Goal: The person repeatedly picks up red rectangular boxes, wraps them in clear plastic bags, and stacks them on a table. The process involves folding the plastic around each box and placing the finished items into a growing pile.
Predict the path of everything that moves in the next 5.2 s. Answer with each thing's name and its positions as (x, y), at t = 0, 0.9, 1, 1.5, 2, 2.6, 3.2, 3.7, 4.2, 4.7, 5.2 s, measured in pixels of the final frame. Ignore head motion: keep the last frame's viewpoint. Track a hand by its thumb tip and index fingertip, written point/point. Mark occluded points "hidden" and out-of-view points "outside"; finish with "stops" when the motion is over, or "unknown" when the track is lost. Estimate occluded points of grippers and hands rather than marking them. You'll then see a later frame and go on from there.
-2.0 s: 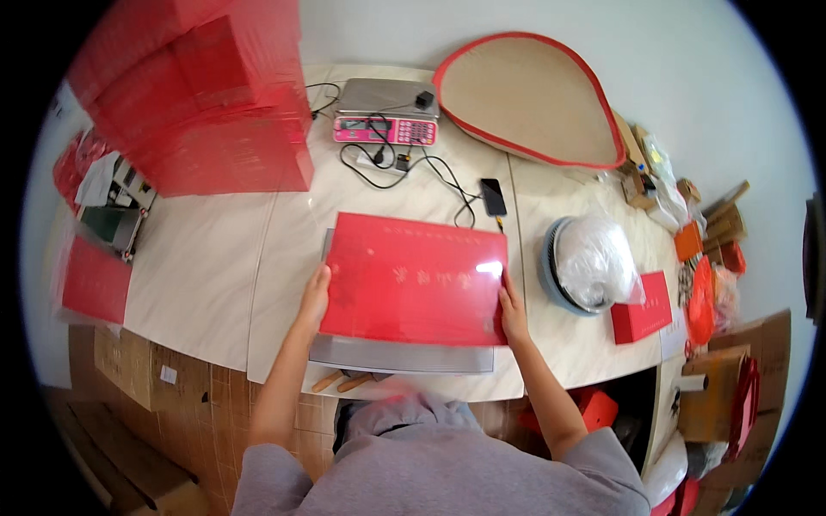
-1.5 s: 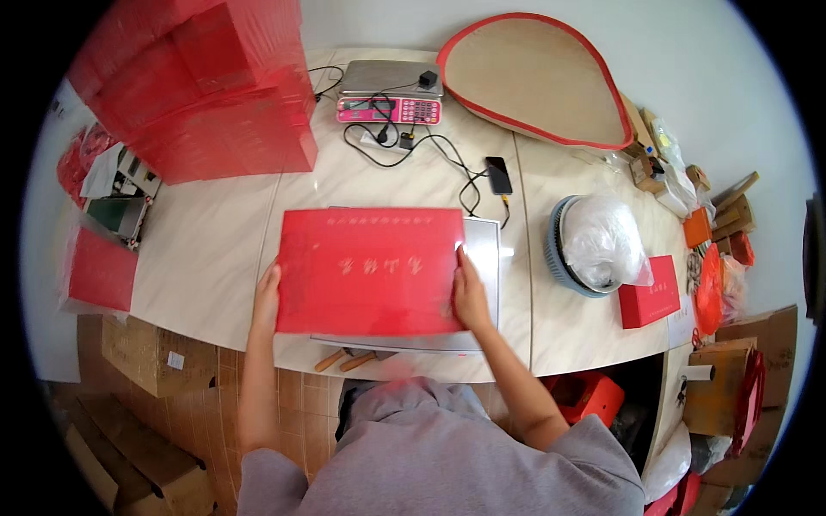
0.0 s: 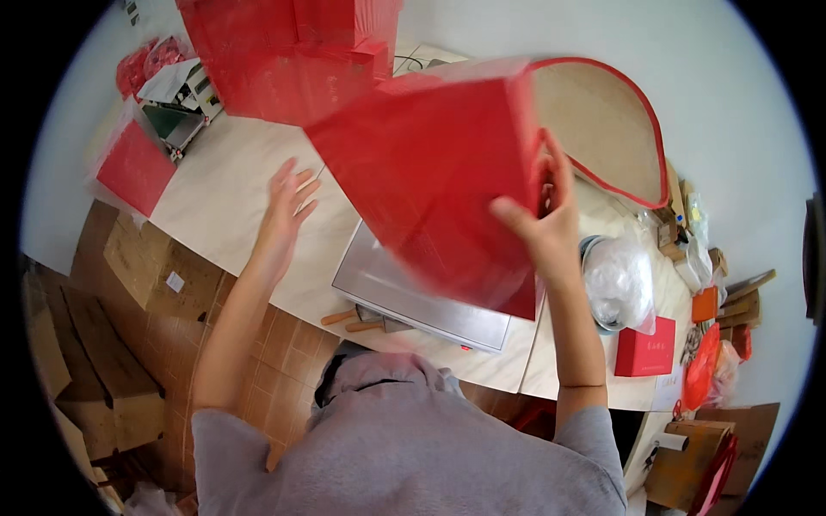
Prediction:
red rectangular gift box: (439, 187) (236, 168) (223, 168) (271, 186) (444, 324) (449, 378) (436, 362) (437, 331) (427, 330) (437, 347) (507, 393)
left hand: (286, 175)/(303, 162) (186, 183)/(190, 165) (177, 184)/(179, 169) (213, 161)/(242, 151) (390, 295)/(391, 228) (450, 384)/(465, 376) (423, 381)/(437, 374) (417, 358)/(432, 354) (409, 380)/(424, 372) (413, 374)/(431, 363) (468, 484)/(499, 421)
right hand: (493, 208)/(543, 136) (294, 103)/(298, 109) (272, 107)/(278, 113) (332, 149)/(311, 150) (463, 357)/(446, 320) (456, 334)/(485, 315) (411, 327)/(439, 303) (407, 294)/(433, 270) (393, 295)/(419, 268) (436, 335)/(475, 322) (520, 420)/(503, 391)

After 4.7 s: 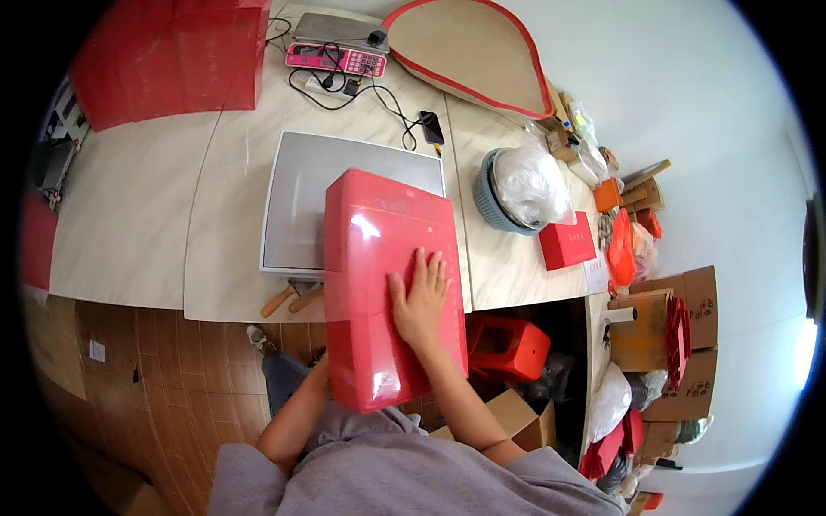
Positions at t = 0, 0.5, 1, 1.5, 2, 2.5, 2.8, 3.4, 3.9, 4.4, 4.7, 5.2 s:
red rectangular gift box: (394, 290) (493, 304) (518, 282) (287, 205) (84, 216) (122, 212) (125, 205) stops
clear plastic bag: hidden hidden hidden hidden hidden hidden hidden (529, 194) (563, 213) (461, 216) (350, 247) (132, 405)
left hand: (381, 328)/(387, 312) (508, 399)/(508, 327) (483, 364)/(506, 284) (151, 258)/(152, 173) (69, 276)/(77, 249) (104, 277)/(112, 262) (125, 290)/(131, 281) (163, 237)/(157, 242) (256, 215)/(232, 205) (418, 197)/(402, 184) (143, 249)/(152, 255) unknown
right hand: (394, 277)/(425, 250) (506, 326)/(472, 309) (601, 320)/(572, 276) (500, 209)/(433, 146) (134, 211)/(146, 139) (161, 220)/(171, 140) (278, 196)/(298, 150) (523, 217)/(529, 225) (590, 242)/(583, 236) (511, 191)/(502, 191) (467, 191)/(461, 200) (257, 191)/(260, 169)

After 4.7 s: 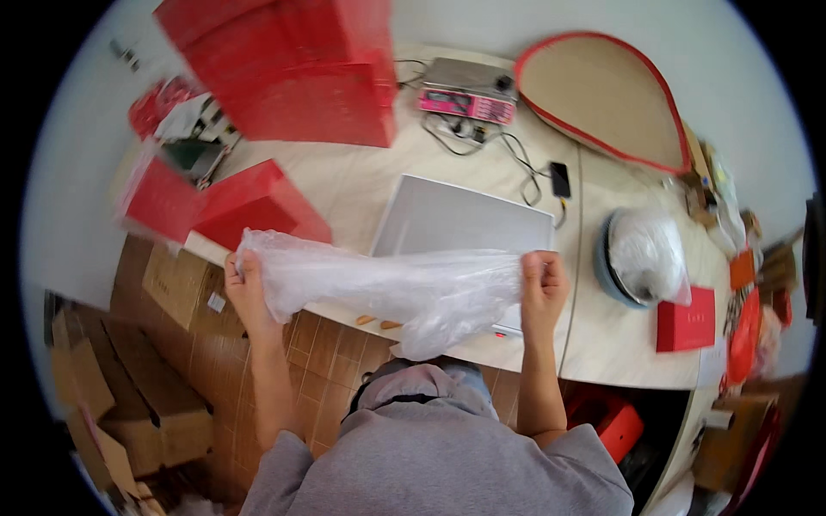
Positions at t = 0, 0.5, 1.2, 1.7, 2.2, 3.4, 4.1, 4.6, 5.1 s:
clear plastic bag: (394, 286) (215, 335) (185, 350) (197, 334) (194, 347) (257, 275) (239, 233) (267, 212) (281, 216)
left hand: (251, 250)/(258, 254) (160, 347)/(167, 341) (159, 372)/(149, 360) (182, 330)/(184, 327) (156, 323)/(171, 324) (211, 291)/(239, 278) (189, 213)/(199, 212) (224, 236)/(236, 234) (239, 227)/(251, 225)
right hand: (528, 256)/(524, 263) (326, 232)/(333, 217) (195, 276)/(193, 282) (161, 309)/(132, 290) (173, 280)/(183, 288) (286, 197)/(283, 214) (300, 167)/(296, 176) (316, 167)/(311, 175) (322, 183)/(321, 187)

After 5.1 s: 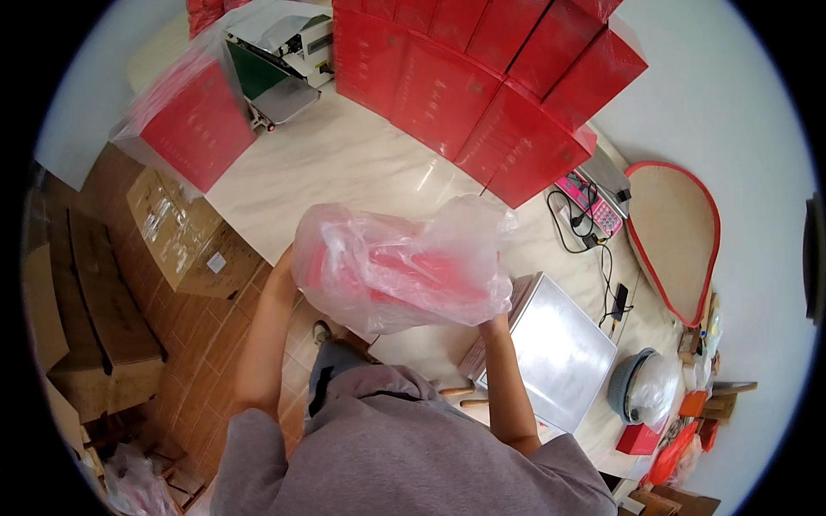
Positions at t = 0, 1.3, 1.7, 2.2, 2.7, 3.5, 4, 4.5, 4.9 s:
red rectangular gift box: (400, 277) (400, 277) (400, 277) (400, 277) (400, 277) (403, 293) (396, 254) (380, 289) (397, 241)
clear plastic bag: (403, 264) (405, 294) (401, 275) (412, 275) (407, 267) (405, 296) (397, 250) (380, 257) (394, 256)
left hand: (320, 237)/(330, 234) (301, 231)/(327, 224) (312, 225)/(348, 229) (331, 201)/(367, 203) (336, 188)/(374, 196) (336, 281)/(346, 275) (336, 269)/(326, 246) (302, 290)/(305, 282) (306, 240)/(308, 241)
right hand: (493, 271)/(478, 264) (497, 249)/(473, 240) (507, 271)/(489, 243) (505, 287)/(491, 261) (483, 316)/(493, 290) (453, 294)/(442, 285) (460, 269)/(438, 266) (468, 243)/(443, 245) (468, 223)/(460, 215)

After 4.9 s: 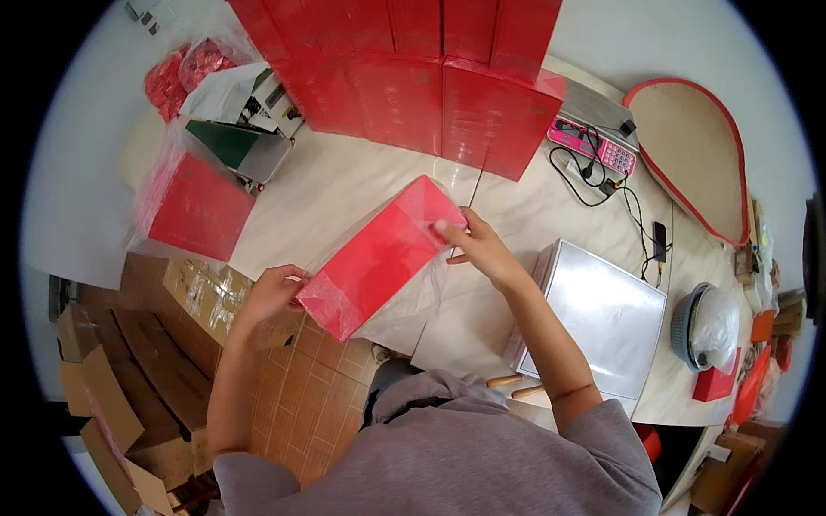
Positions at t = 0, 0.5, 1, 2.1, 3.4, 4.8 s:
red rectangular gift box: (381, 261) (342, 219) (342, 219) (349, 211) (216, 234) (215, 214)
clear plastic bag: (387, 273) (345, 238) (364, 226) (368, 213) (223, 232) (210, 210)
left hand: (307, 282)/(311, 282) (266, 254)/(267, 249) (286, 278)/(277, 264) (265, 285)/(264, 283) (147, 285)/(151, 269) (161, 245)/(162, 232)
right hand: (440, 222)/(441, 213) (397, 218)/(425, 170) (431, 119)/(441, 117) (446, 163)/(442, 162) (228, 130)/(233, 132) unknown

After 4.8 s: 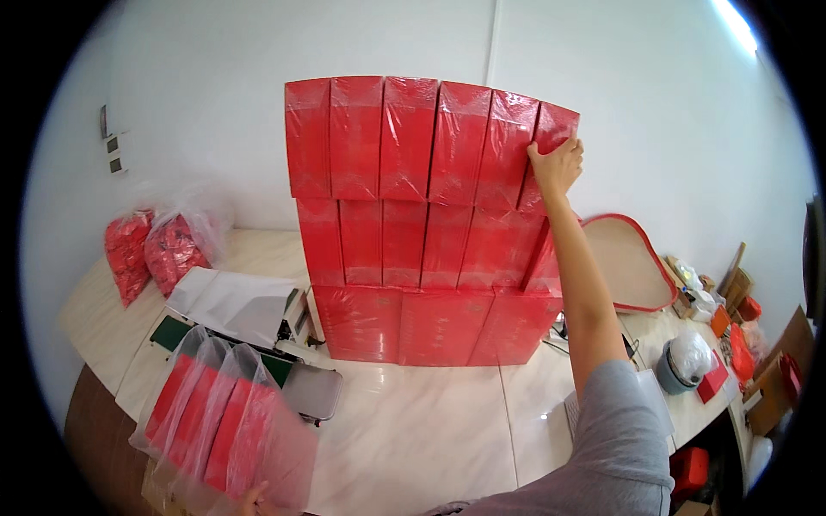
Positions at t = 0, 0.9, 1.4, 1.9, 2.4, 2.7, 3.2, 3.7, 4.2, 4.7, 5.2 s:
red rectangular gift box: (550, 155) (669, 242) (653, 441) (659, 403) (659, 403) (659, 395) (669, 385) (671, 383) (670, 384) (664, 386) (678, 379)
left hand: (262, 499)/(253, 482) (418, 422)/(402, 392) (580, 426)/(584, 419) (623, 440)/(603, 408) (636, 424)/(623, 387) (642, 418)/(619, 384) (651, 389)/(629, 372) (646, 391)/(624, 376) (644, 392)/(623, 377) (625, 402)/(607, 392) (663, 391)/(637, 379)
right hand: (536, 145)/(577, 133) (741, 269)/(755, 251) (720, 424)/(711, 411) (721, 380)/(709, 377) (707, 374)/(697, 366) (704, 372)/(695, 364) (702, 372)/(692, 364) (704, 372)/(690, 365) (705, 372)/(691, 365) (700, 373)/(690, 365) (714, 362)/(701, 359)

